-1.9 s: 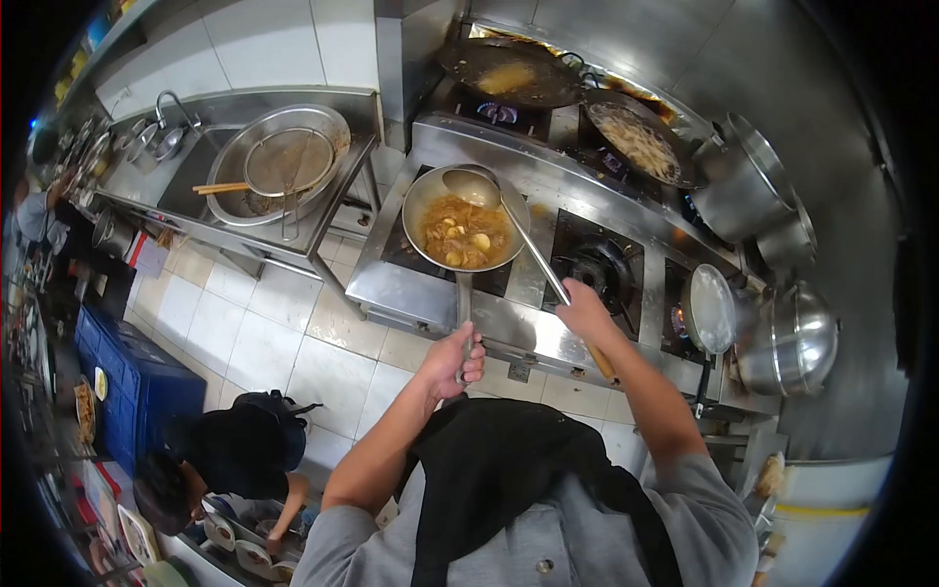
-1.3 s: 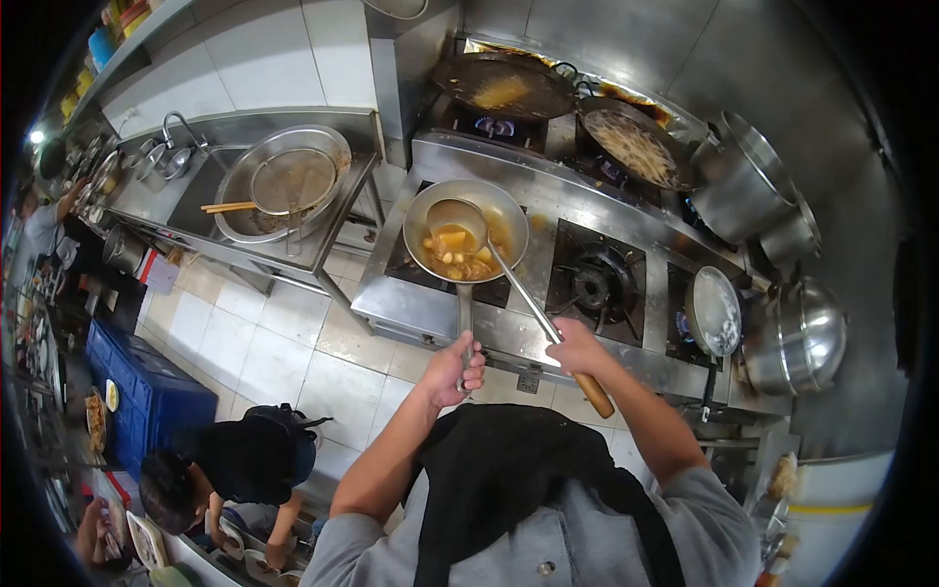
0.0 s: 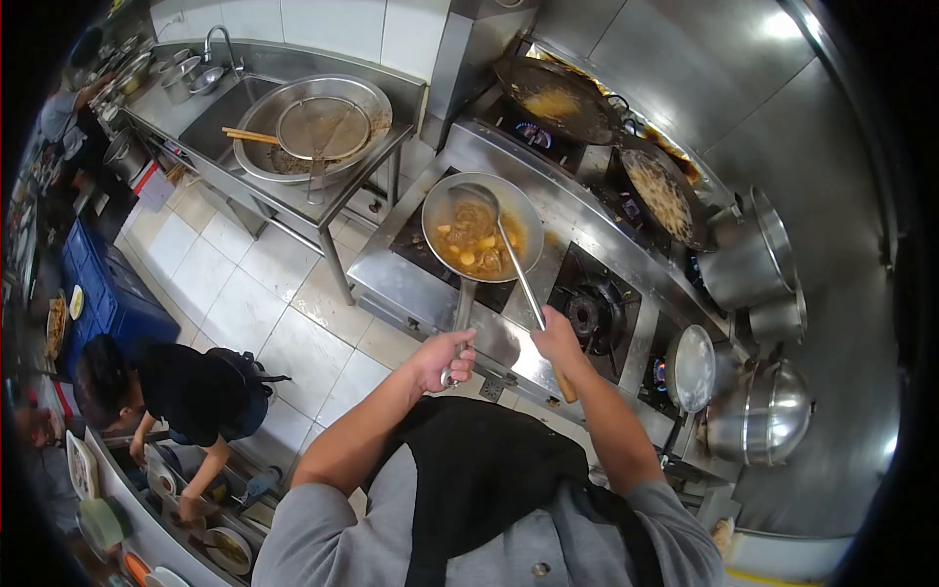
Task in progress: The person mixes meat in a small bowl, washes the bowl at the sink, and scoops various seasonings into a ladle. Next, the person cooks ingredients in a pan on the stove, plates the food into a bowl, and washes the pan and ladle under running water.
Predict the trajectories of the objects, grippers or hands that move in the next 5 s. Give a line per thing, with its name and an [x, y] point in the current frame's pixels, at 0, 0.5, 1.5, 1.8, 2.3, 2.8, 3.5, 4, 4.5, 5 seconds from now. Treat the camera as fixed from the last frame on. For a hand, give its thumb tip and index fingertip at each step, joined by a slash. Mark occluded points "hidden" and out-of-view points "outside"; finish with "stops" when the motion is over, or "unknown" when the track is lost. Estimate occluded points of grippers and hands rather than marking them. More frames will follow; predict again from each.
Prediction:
long-handled metal pan: [481, 227] [486, 229] [517, 365] [492, 466] [417, 547] [400, 568] outside outside outside outside
metal ladle with wooden handle: [519, 273] [555, 273] [574, 347] [539, 441] [511, 483] [488, 559] outside outside outside outside
left hand: [471, 328]/[469, 342] [483, 340]/[466, 348] [515, 489]/[500, 492] [525, 542]/[512, 546] [507, 583]/outside outside outside outside outside outside
right hand: [540, 329]/[543, 320] [577, 335]/[581, 323] [603, 399]/[605, 390] [599, 467]/[596, 458] [574, 495]/[572, 483] [542, 572]/[542, 566] outside outside outside outside

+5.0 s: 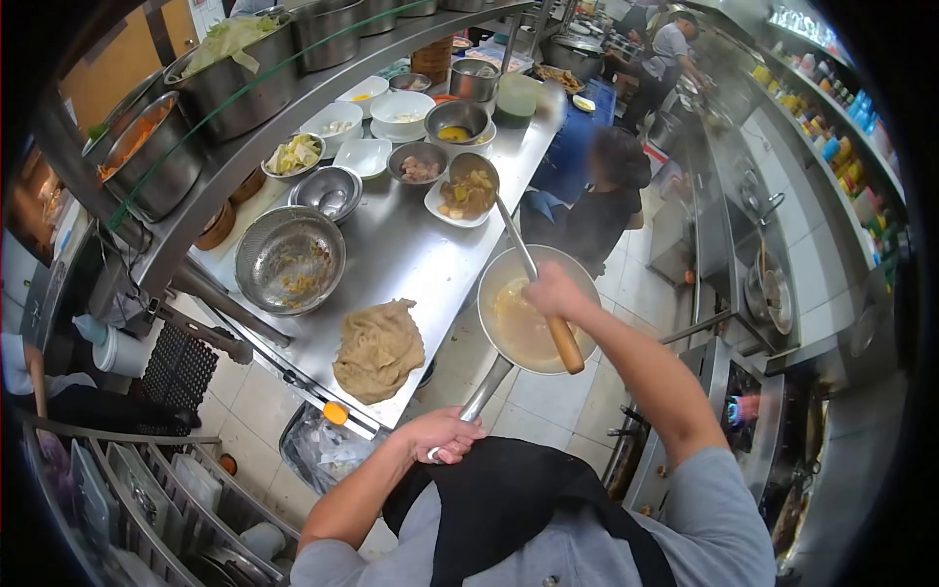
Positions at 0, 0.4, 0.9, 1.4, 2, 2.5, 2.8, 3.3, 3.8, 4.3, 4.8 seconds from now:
long-handled metal pan: [537, 310] [548, 315] [552, 319] [573, 308] [578, 303] [560, 304] [549, 299] [547, 299] [547, 298] [556, 296] [541, 296]
metal ladle with wooden handle: [516, 242] [529, 246] [644, 354] [665, 387] [641, 408] [632, 400] [610, 342] [530, 253] [602, 294] [629, 367] [592, 377]
left hand: [485, 433]/[471, 427] [491, 437]/[479, 432] [492, 441]/[477, 435] [519, 441]/[502, 435] [549, 430]/[535, 428] [530, 423]/[514, 423] [512, 420]/[499, 420] [506, 426]/[495, 425] [504, 428]/[488, 426] [513, 426]/[498, 424] [510, 420]/[495, 419]
right hand: [532, 286]/[538, 283] [547, 297]/[550, 288] [658, 402]/[662, 397] [660, 444]/[664, 440] [622, 463]/[626, 461] [614, 450]/[613, 444] [603, 393]/[603, 389] [537, 298]/[540, 291] [602, 346]/[602, 347] [629, 428]/[635, 427] [601, 447]/[598, 440]

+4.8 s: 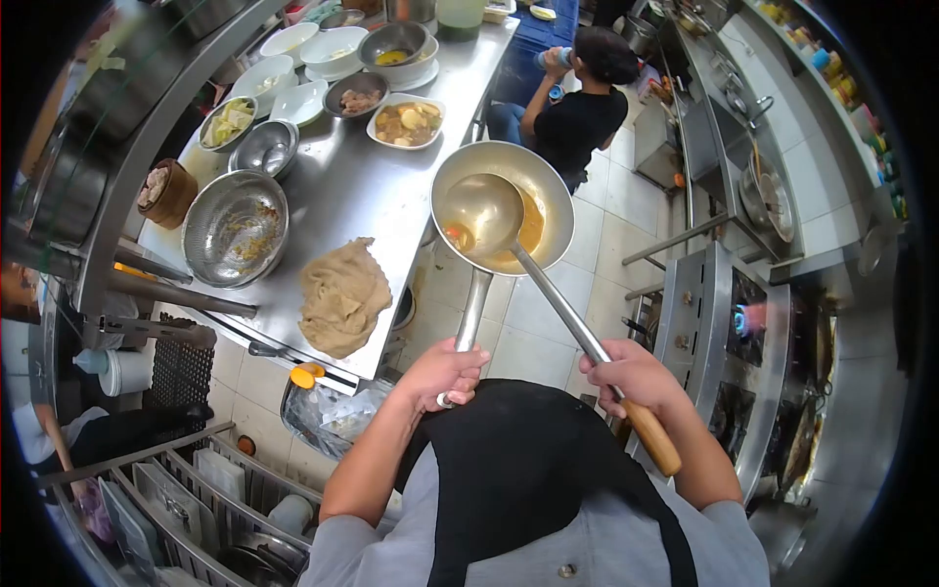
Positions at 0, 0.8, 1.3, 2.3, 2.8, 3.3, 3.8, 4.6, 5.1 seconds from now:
long-handled metal pan: [502, 208] [496, 207] [535, 218] [748, 103] [743, 87] [739, 103] [734, 101] [725, 105] [729, 107]
metal ladle with wooden handle: [558, 302] [472, 172] [587, 320] [726, 122] [772, 152] [744, 206] [759, 225] stops
left hand: [487, 355]/[470, 356] [461, 355]/[446, 355] [451, 351]/[437, 345] [721, 129]/[716, 126] [721, 95]/[718, 90] [715, 96]/[712, 92] [714, 91]/[710, 85] [713, 98]/[710, 93] [717, 99]/[714, 94]
right hand: [594, 380]/[590, 371] [501, 229]/[504, 221] [625, 384]/[624, 376] [735, 113]/[734, 116] [780, 129]/[780, 132] [760, 162]/[763, 169] [748, 109]/[749, 112] [754, 120]/[759, 123] [740, 101]/[739, 103]

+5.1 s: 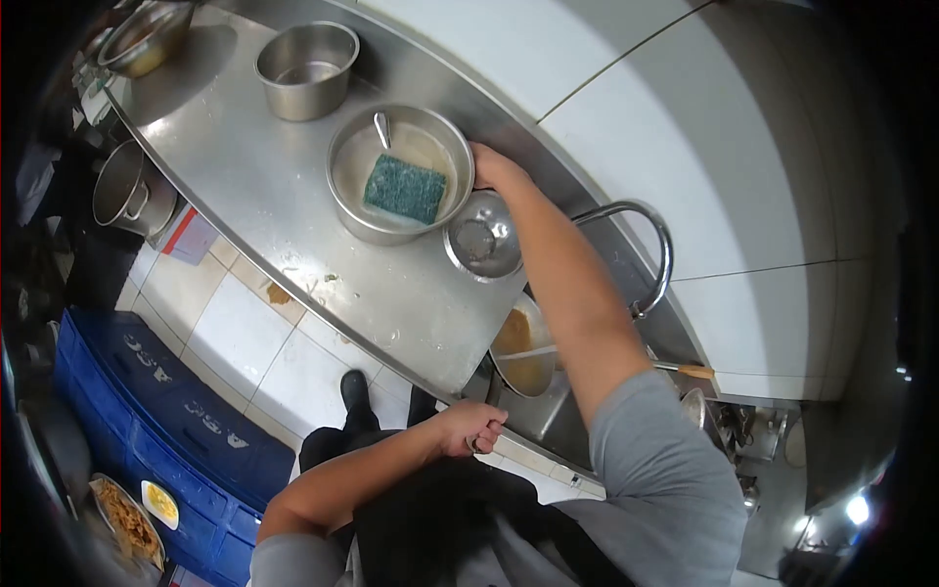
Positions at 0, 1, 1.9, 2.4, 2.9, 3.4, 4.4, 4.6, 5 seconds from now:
long-handled metal pan: [521, 348] [534, 324] stops
steel wool scrubber: hidden hidden hidden hidden hidden hidden [514, 310] [496, 333] [500, 307]
right hand: [462, 150]/[460, 148] [487, 311]/[488, 296] [512, 366]/[505, 358] [503, 360]/[493, 350] [498, 340]/[493, 332] [496, 314]/[495, 306] [509, 330]/[506, 322] [505, 339]/[502, 333] [498, 322]/[496, 312]

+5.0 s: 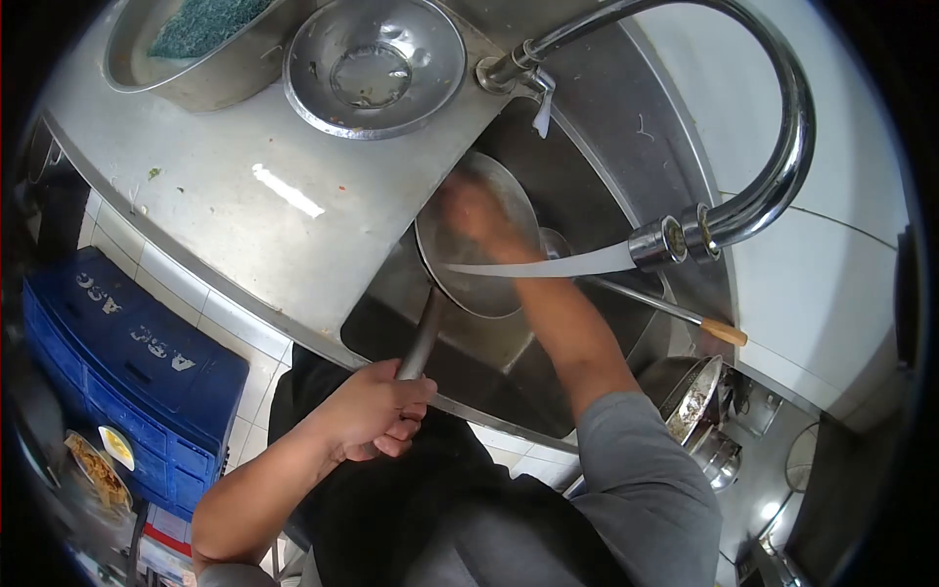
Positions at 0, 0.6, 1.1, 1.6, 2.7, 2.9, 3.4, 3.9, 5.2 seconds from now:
long-handled metal pan: [477, 235] [478, 246] [497, 301] [505, 326] [484, 291] [478, 280] [474, 259] [458, 245] [453, 257]
steel wool scrubber: [453, 191] [497, 195] [554, 298] [510, 270] [511, 318] [511, 324] [559, 303] hidden hidden
left hand: [436, 383]/[414, 390] [437, 392]/[416, 395] [385, 488]/[368, 475] [358, 500]/[346, 485] [398, 484]/[382, 475] [441, 453]/[423, 454] [461, 413]/[449, 428] [453, 408]/[444, 430] [451, 404]/[445, 434]
right hand: [450, 212]/[449, 199] [482, 217]/[482, 205] [549, 314]/[552, 304] [501, 280]/[506, 279] [525, 300]/[530, 289] [533, 304]/[539, 299] [535, 311]/[542, 297] [439, 205]/[439, 204] [459, 200]/[461, 196]

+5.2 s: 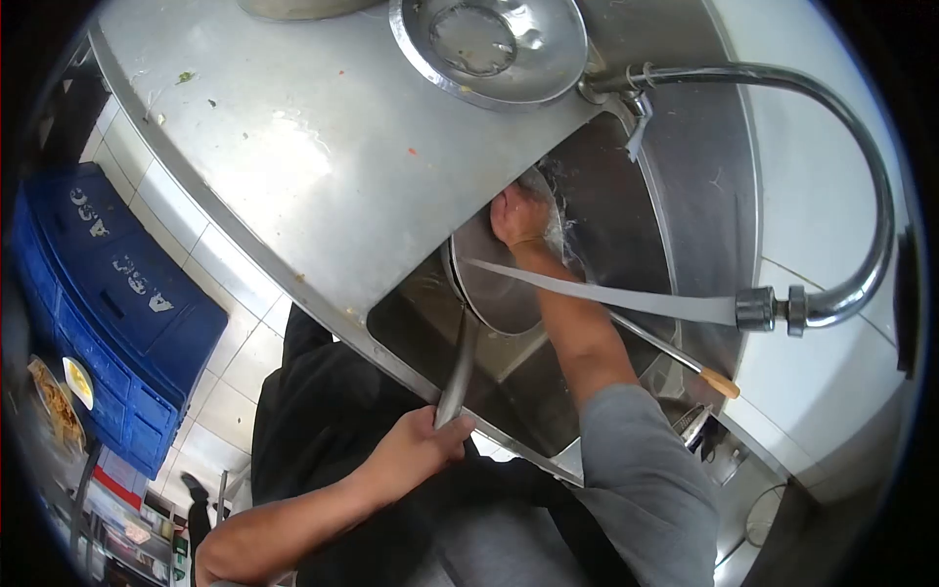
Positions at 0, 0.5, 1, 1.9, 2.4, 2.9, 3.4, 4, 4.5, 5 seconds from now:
long-handled metal pan: [505, 257] [504, 258] [535, 253] [586, 312] [604, 376] [699, 534] hidden hidden [234, 478] [247, 500]
metal ladle with wooden handle: [653, 340] [653, 340] [653, 340] [653, 340] [639, 349] [595, 402] [478, 518] [476, 505] [476, 575] outside
steel wool scrubber: hidden hidden [549, 249] hidden hidden hidden [550, 452] stops
left hand: [474, 415]/[458, 444] [478, 424]/[463, 450] [465, 440]/[444, 455] [405, 474]/[382, 473] [323, 476]/[299, 460] [248, 566]/[216, 550] outside [140, 579]/[126, 569] [166, 548]/[166, 545] [154, 531]/[157, 545]
right hand: [500, 196]/[502, 193] [478, 196]/[477, 196] [547, 260]/[554, 257] [549, 300]/[552, 292] [666, 377]/[669, 363] [598, 457]/[606, 438] [455, 573]/[458, 563] [441, 568]/[448, 556] outside outside

